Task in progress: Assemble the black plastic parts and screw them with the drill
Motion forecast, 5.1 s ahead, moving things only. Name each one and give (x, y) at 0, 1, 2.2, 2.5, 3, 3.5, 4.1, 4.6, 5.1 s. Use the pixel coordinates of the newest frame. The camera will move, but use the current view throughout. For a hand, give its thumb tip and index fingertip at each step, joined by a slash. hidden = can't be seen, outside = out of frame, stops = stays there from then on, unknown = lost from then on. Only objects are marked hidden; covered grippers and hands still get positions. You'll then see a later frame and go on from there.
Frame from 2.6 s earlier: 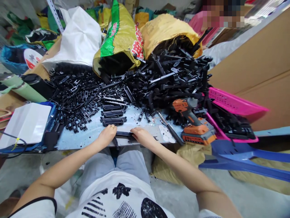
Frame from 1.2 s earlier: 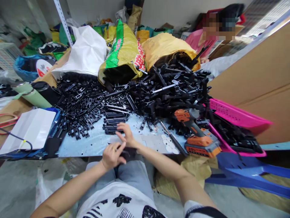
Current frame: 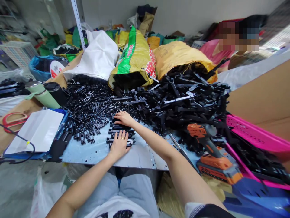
flat black plastic bar: hidden (124, 109) (132, 154) (128, 154) (121, 155) (124, 158) (114, 155) (113, 156) (113, 159)
small black plastic clip: hidden (88, 101) (125, 155) (124, 156) (115, 162) hidden hidden hidden hidden
long forked black plastic arm: hidden hidden hidden hidden (134, 102) (139, 134) (136, 166) stops
left hand: (130, 146)/(128, 132) (92, 103)/(90, 101) (126, 159)/(127, 148) (122, 157)/(125, 146) (112, 160)/(106, 150) (124, 158)/(126, 156) (125, 160)/(127, 155) (129, 170)/(126, 152) (130, 169)/(126, 152)
right hand: (114, 121)/(114, 116) (129, 116)/(129, 110) (133, 159)/(129, 145) (127, 161)/(126, 146) (130, 107)/(128, 103) (143, 133)/(135, 129) (139, 169)/(140, 164) (133, 166)/(134, 161) (136, 165)/(136, 163)

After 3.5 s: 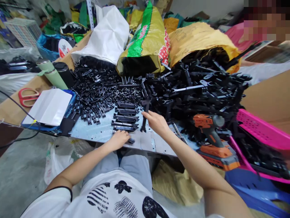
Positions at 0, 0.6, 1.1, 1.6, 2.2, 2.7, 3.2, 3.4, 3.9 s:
flat black plastic bar: (128, 139) (119, 136) (118, 137) (118, 139) (121, 139) (128, 134) stops
long forked black plastic arm: (145, 118) (139, 146) (139, 145) (139, 145) (141, 144) (146, 141) (146, 141) (146, 141) (142, 140)
left hand: (128, 139)/(130, 138) (129, 140)/(131, 137) (132, 149)/(130, 134) (133, 148)/(131, 134) (137, 150)/(134, 139) (115, 99)/(116, 98) (115, 100)/(116, 98) (115, 101)/(116, 99) (116, 118)/(114, 118)
right hand: (149, 117)/(141, 113) (142, 149)/(143, 146) (137, 146)/(137, 142) (139, 145)/(139, 143) (139, 146)/(141, 142) (137, 111)/(136, 109) (132, 97)/(132, 95) (138, 112)/(139, 111) (143, 135)/(141, 136)

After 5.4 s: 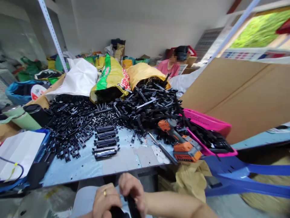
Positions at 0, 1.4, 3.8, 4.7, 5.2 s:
orange cordless drill: (178, 139) (175, 139) (149, 134) (108, 116) (106, 123)
right hand: (134, 213)/(118, 198) (161, 133)/(164, 131) (137, 136)/(135, 131) (102, 123)/(102, 122) (101, 131)/(103, 129)

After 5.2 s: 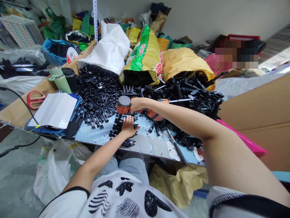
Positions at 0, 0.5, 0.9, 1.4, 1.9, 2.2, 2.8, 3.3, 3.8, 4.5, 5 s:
orange cordless drill: (138, 107) (136, 112) (135, 119) (131, 124) (155, 105) (155, 104) (157, 113) (155, 119) (157, 128) (176, 156) (207, 150)
left hand: (139, 127)/(132, 118) (139, 135)/(132, 125) (139, 136)/(131, 125) (138, 135)/(132, 125) (132, 121)/(129, 114) (130, 119)/(130, 112) (133, 135)/(131, 123) (132, 145)/(130, 130) stops
right hand: (133, 113)/(134, 113) (131, 120)/(131, 118) (129, 127)/(130, 126) (124, 135)/(124, 131) (143, 110)/(147, 108) (146, 109)/(148, 108) (149, 117)/(150, 116) (148, 125)/(148, 123) (149, 134)/(150, 131) (168, 158)/(163, 149) (200, 144)/(198, 142)

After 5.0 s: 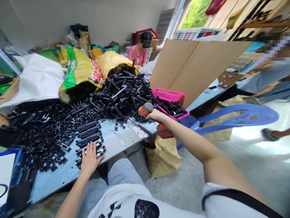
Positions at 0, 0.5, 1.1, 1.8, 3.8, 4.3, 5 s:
orange cordless drill: (155, 117) (148, 113) (150, 116) stops
batch of assembled black parts: (90, 141) (90, 141) (91, 145) (90, 147) hidden hidden hidden
translucent white sack: outside outside outside outside outside (49, 213) (49, 213)
left hand: (102, 154)/(95, 143) (98, 158)/(93, 150) (84, 164)/(84, 165) (89, 158)/(92, 159) outside (65, 139)/(57, 133) (63, 118)/(65, 117)
right hand: (146, 118)/(145, 116) (142, 114)/(147, 109) (88, 129)/(86, 128) (88, 142)/(85, 130) outside (83, 129)/(81, 126) (76, 101)/(79, 97)

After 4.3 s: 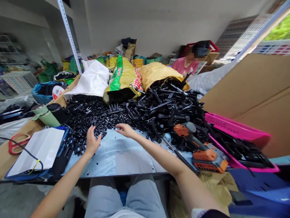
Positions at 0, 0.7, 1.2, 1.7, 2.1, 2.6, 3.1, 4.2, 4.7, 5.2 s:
flat black plastic bar: hidden (116, 100) (124, 134) (130, 148) (133, 155) (130, 150) (124, 159) (134, 168) (116, 161) (116, 163)
small black plastic clip: hidden hidden (99, 118) (121, 146) (122, 152) (123, 150) (116, 163) (127, 160) stops
long forked black plastic arm: hidden hidden hidden hidden hidden hidden hidden hidden (145, 154) (137, 167)
left hand: (99, 134)/(95, 127) (100, 114)/(101, 113) (101, 118)/(100, 119) (122, 147)/(119, 143) (123, 154)/(125, 147) (123, 153)/(124, 144) (115, 156)/(111, 149) (127, 153)/(126, 156) (126, 160)/(127, 156) (133, 170)/(129, 156)
right hand: (116, 131)/(114, 128) (115, 102)/(118, 99) (123, 136)/(125, 131) (129, 142)/(126, 137) (129, 150)/(125, 142) (128, 154)/(125, 142) (126, 146)/(123, 136) (138, 161)/(132, 160) (148, 159)/(146, 157) (137, 167)/(139, 164)

